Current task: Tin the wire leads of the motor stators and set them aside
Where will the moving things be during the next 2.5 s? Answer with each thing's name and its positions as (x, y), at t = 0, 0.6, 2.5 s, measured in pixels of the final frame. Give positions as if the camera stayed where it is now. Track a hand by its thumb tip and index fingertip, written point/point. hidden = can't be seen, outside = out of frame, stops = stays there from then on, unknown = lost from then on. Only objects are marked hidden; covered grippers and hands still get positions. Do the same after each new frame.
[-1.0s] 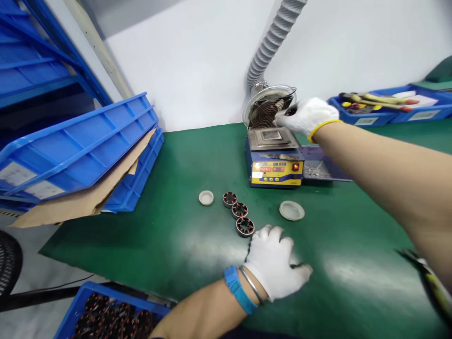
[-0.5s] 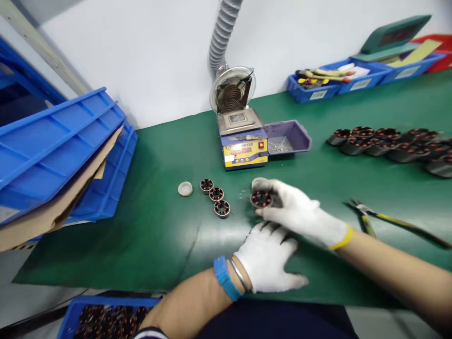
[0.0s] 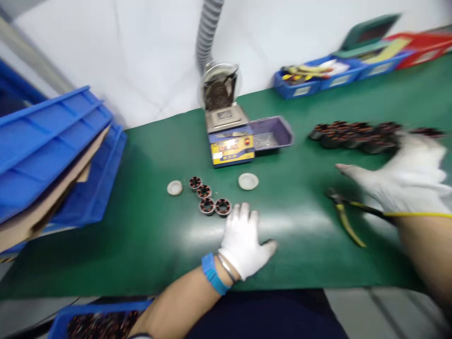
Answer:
copper-wound motor stator: hidden (412, 156) (267, 232)
left hand: (277, 246)/(256, 214) (262, 230)/(253, 209) (291, 252)/(253, 198)

